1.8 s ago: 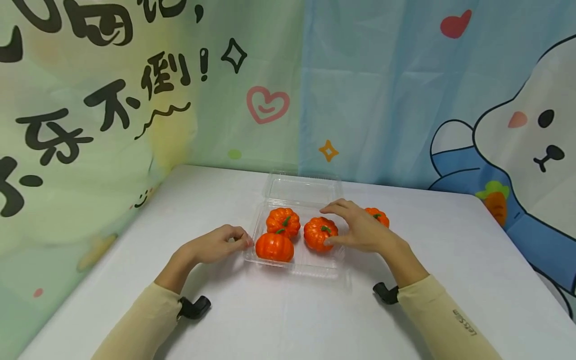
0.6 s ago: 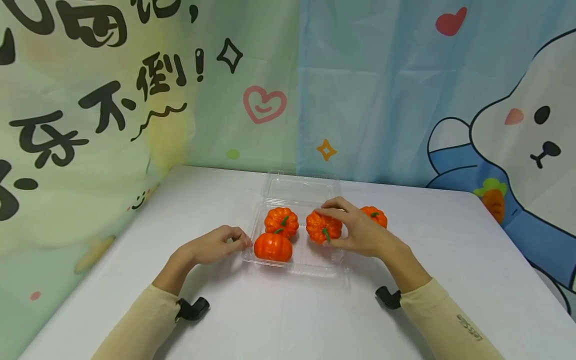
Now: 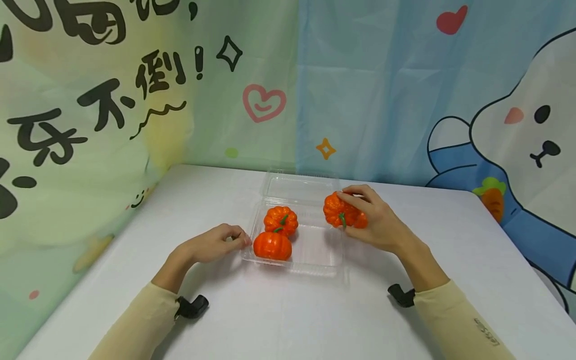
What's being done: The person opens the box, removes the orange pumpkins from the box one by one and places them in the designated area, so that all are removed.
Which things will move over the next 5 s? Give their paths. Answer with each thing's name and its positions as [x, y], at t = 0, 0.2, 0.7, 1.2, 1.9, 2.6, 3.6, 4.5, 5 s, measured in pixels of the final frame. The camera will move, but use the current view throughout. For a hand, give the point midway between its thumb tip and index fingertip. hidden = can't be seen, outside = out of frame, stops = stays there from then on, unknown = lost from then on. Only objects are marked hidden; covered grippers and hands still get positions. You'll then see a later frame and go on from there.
small orange pumpkin: [341, 210] [350, 206] [370, 207] [393, 205] [412, 203] [409, 217] [401, 226] [394, 226] [394, 226]
right hand: [346, 211] [355, 208] [374, 208] [394, 206] [413, 201] [411, 212] [401, 220] [395, 219] [386, 212]

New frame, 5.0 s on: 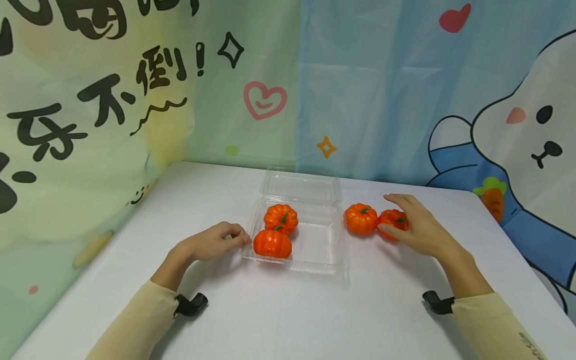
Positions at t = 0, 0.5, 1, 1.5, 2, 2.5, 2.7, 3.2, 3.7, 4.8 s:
small orange pumpkin: [281, 219] [281, 219] [281, 219] [281, 219] [281, 219] [281, 219] [281, 219] [281, 219] [286, 222] [301, 217]
right hand: [386, 211] [367, 206] [344, 201] [331, 203] [317, 206] [307, 210] [303, 212] [298, 218] [298, 222] [308, 216]

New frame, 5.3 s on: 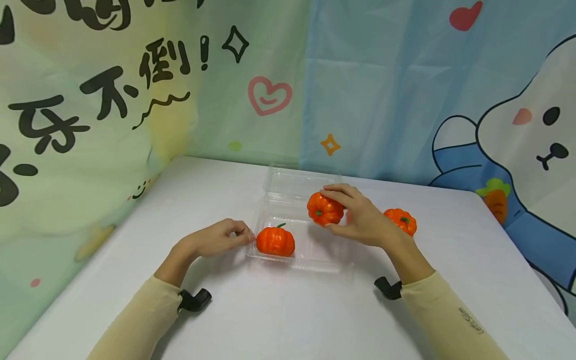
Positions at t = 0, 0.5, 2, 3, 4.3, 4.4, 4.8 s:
small orange pumpkin: [325, 208] [351, 202] [410, 201] [438, 212] [429, 228] stops
right hand: [330, 208] [354, 205] [417, 201] [443, 208] [441, 223] [441, 224] [435, 219]

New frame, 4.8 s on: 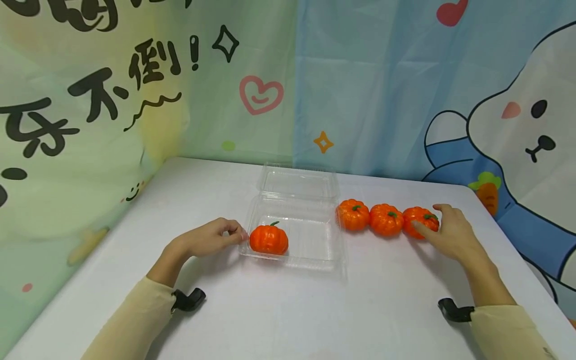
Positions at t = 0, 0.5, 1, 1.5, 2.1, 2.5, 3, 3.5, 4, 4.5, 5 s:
small orange pumpkin: [268, 240] [268, 240] [268, 240] [268, 240] [268, 240] [268, 240] [268, 240] [270, 241] [267, 241] [271, 237] [297, 214]
right hand: [427, 214] [407, 200] [379, 189] [348, 188] [319, 200] [304, 211] [293, 227] [286, 234] [277, 236] [281, 232] [305, 215]

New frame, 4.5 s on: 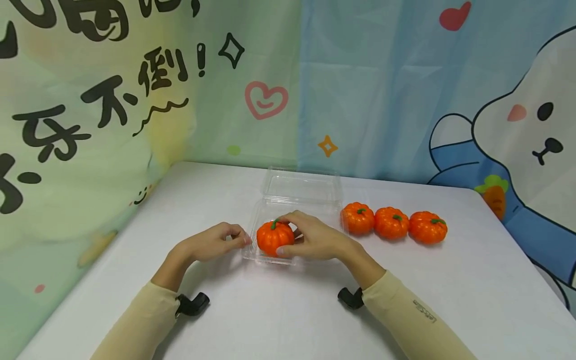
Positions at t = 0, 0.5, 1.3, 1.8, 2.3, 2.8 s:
small orange pumpkin: [275, 239] [300, 217] [357, 205] [396, 200] [439, 199] [469, 210]
right hand: [285, 234] [309, 218] [366, 206] [404, 203] [446, 201] [473, 207]

